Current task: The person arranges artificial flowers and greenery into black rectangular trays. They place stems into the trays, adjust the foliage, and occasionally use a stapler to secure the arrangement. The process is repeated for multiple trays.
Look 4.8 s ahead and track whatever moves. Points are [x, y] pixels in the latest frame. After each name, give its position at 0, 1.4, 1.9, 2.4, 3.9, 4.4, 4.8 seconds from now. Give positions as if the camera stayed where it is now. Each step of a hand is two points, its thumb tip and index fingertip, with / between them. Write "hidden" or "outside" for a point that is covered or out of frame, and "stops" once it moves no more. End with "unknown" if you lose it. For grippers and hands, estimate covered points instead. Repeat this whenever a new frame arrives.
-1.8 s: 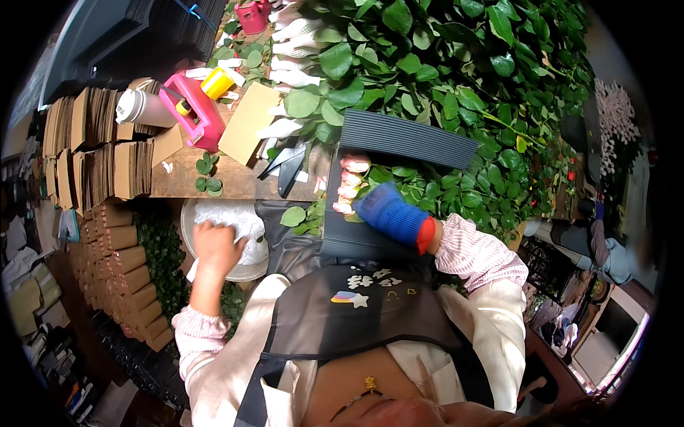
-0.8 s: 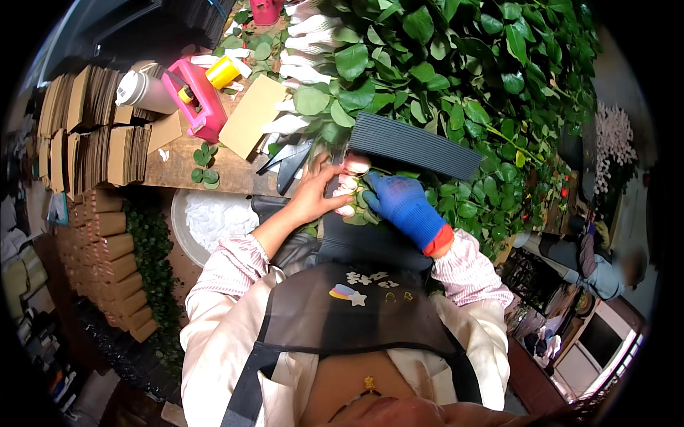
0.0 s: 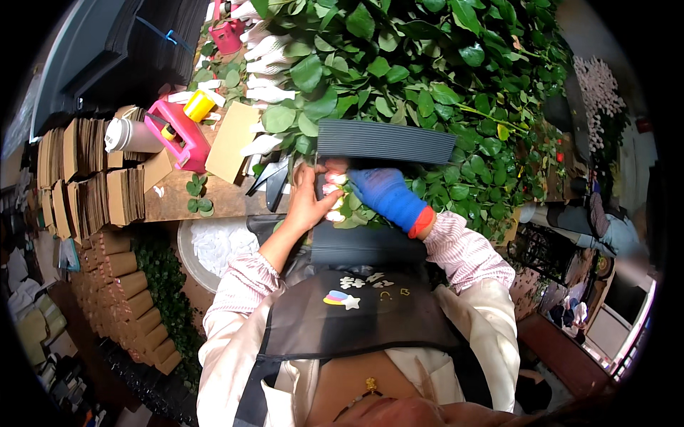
black corrugated wrapping sheet: hidden [83, 40] [296, 96] [386, 115] [378, 126] stops
brown cardboard piece: [232, 142] [232, 142] [232, 142] [232, 142] [237, 132] [325, 199] [347, 190]
left hand: [340, 195]/[323, 171] [110, 55]/[91, 43] [339, 235]/[356, 219] [322, 200]/[306, 210] [359, 208]/[360, 178] [358, 208]/[362, 183] [351, 200]/[356, 179]
right hand: [355, 181]/[354, 175] [353, 245]/[342, 219] [365, 200]/[364, 184] [405, 206]/[408, 198] [234, 156]/[232, 149] [348, 198]/[348, 184] [361, 179]/[359, 185]

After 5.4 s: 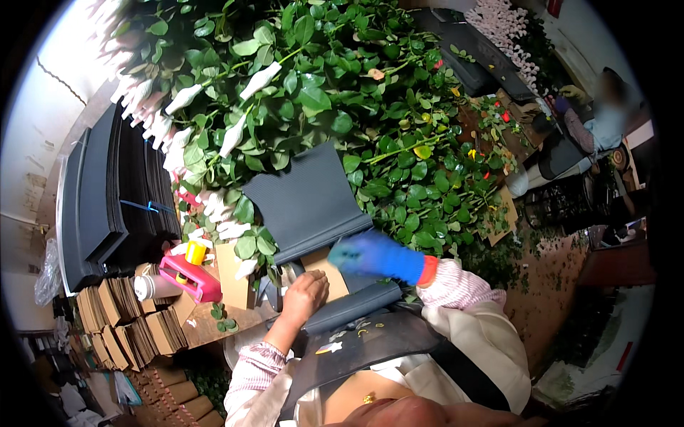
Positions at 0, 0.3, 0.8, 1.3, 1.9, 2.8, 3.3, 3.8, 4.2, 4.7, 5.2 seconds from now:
leafy rose stem: hidden hidden hidden hidden [279, 89] [218, 100] [348, 149] [373, 265] stops
bunch of leafy rose stems: hidden hidden hidden hidden hidden hidden hidden hidden [290, 97] [279, 79] [299, 103]
left hand: [326, 285]/[325, 279] [327, 284]/[325, 279] [325, 284]/[325, 279] [326, 284]/[324, 279] [328, 285]/[328, 280] [327, 283]/[326, 279] [328, 289]/[325, 278] [329, 302]/[323, 283] [329, 302]/[320, 296] stops
right hand: [338, 258]/[337, 249] [374, 166]/[373, 155] [357, 81]/[349, 58] [352, 63]/[346, 46] [302, 66]/[304, 55] [308, 81]/[291, 57] [415, 145]/[407, 141] [423, 250]/[409, 243] [353, 94]/[336, 68] [358, 47]/[357, 19] [394, 101]/[400, 79]

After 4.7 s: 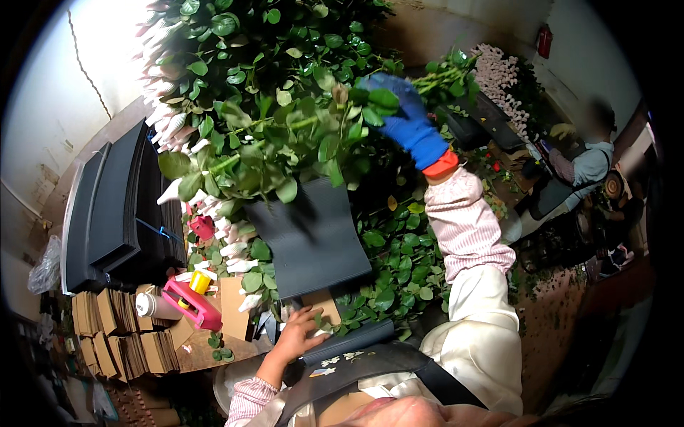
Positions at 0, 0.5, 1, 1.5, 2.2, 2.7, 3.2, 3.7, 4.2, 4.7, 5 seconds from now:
bunch of leafy rose stems: [294, 133] [307, 155] [295, 155] [302, 48] [366, 241] [343, 245] hidden hidden hidden hidden hidden
leafy rose stem: hidden hidden hidden hidden hidden hidden [341, 200] [346, 277] [359, 313] stops
leafy rose stem: hidden hidden hidden hidden hidden hidden hidden hidden [333, 237] [359, 249] [361, 303]
left hand: [326, 339]/[316, 333] [327, 337]/[315, 332] [324, 336]/[319, 326] [327, 335]/[316, 328] [330, 336]/[317, 327] [327, 336]/[318, 324] [326, 338]/[320, 333] [324, 339]/[321, 330] [324, 338]/[323, 321] [321, 325]/[316, 317] [319, 326]/[306, 306]
right hand: [360, 109]/[360, 84] [389, 157]/[395, 136] [339, 164]/[330, 154] [375, 75]/[371, 56] [429, 208]/[407, 194] [415, 224]/[403, 209] [408, 216]/[402, 198] [409, 247]/[396, 236] [400, 279]/[395, 272] [423, 224]/[411, 207] [416, 280]/[404, 271]

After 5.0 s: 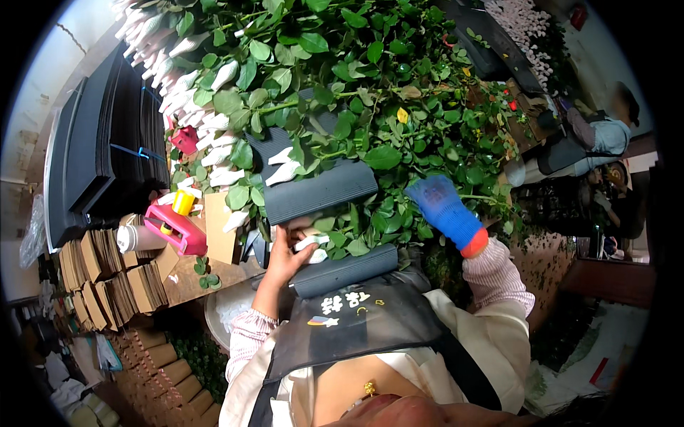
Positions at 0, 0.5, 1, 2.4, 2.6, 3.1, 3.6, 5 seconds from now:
leafy rose stem: [337, 149] [337, 149] [352, 117] [280, 149] stops
leafy rose stem: hidden hidden hidden [391, 82] [393, 132] [358, 217] [349, 216] [341, 220]
left hand: [314, 246]/[300, 223] [315, 246]/[308, 225] [310, 242]/[302, 230] [316, 234]/[309, 224] [318, 230]/[307, 212] [319, 234]/[307, 219] [312, 218]/[302, 206] [277, 238]/[276, 244]
right hand: [424, 204]/[411, 192] [419, 171]/[412, 155] [460, 111]/[447, 86] [434, 99]/[428, 85] [470, 145]/[461, 128] [384, 222]/[373, 201] [343, 209]/[349, 197] [345, 232]/[354, 210]

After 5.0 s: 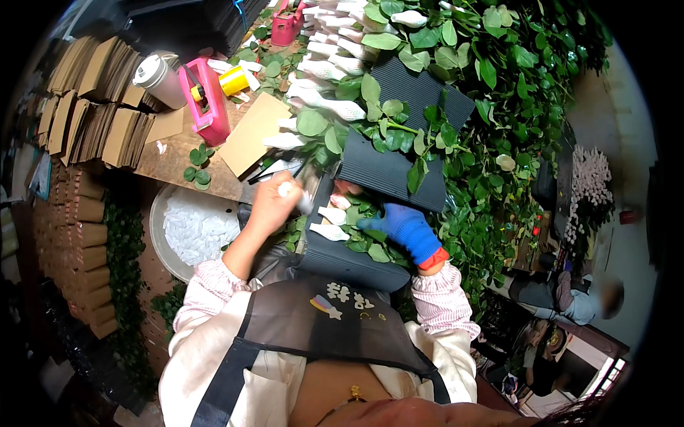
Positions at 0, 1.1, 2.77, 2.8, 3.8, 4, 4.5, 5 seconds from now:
black corrugated wrapping sheet: [389, 169] [389, 169] [389, 169] [389, 169] [389, 169] [389, 169] [405, 173] [366, 218]
left hand: [304, 187]/[296, 191] [313, 228]/[303, 227] [335, 216]/[332, 199] [335, 216]/[331, 199] [341, 199]/[340, 185] [342, 196]/[339, 184] [336, 198]/[332, 188] [327, 209]/[318, 200]
right hand: [361, 225]/[377, 210] [350, 235]/[351, 234] [358, 210]/[364, 197] [356, 206]/[363, 194] [367, 220]/[360, 200] [457, 192]/[459, 187] [455, 228]/[453, 210] [367, 240]/[373, 201]

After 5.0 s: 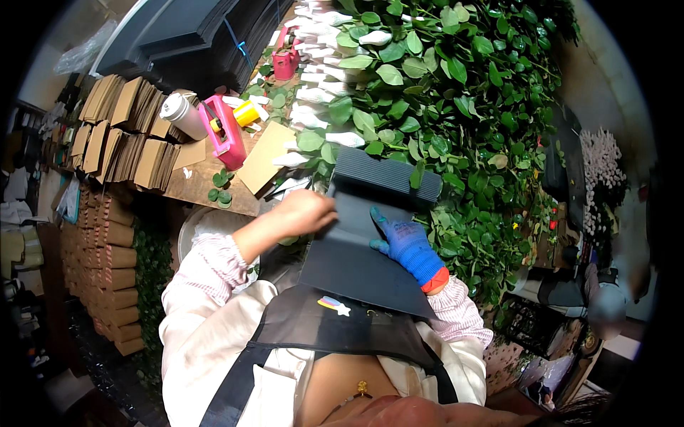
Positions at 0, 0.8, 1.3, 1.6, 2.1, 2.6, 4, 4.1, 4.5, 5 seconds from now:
black corrugated wrapping sheet: [369, 224] [384, 182] [390, 185] [383, 181] [383, 190] stops
brown cardboard piece: [265, 158] [265, 158] [264, 160] [310, 211] [349, 216] [383, 202] stops
bunch of leafy rose stems: hidden hidden hidden hidden hidden hidden [424, 43] [418, 41] [382, 133] [384, 134]
left hand: [332, 219]/[324, 212] [357, 228]/[378, 205] [366, 239]/[377, 212] [356, 238]/[368, 208] [324, 215]/[340, 203] [336, 230]/[341, 222] [333, 242]/[331, 228] [330, 243]/[328, 228] [331, 245]/[326, 229] [331, 243]/[337, 232]
right hand: [374, 246]/[376, 209] [303, 238]/[290, 208] [270, 183]/[265, 173] [328, 222]/[320, 203] [353, 221]/[364, 228] [453, 164]/[458, 149] [483, 59]/[483, 47] [480, 52]/[481, 49] [437, 182]/[443, 165] [457, 120]/[459, 100]

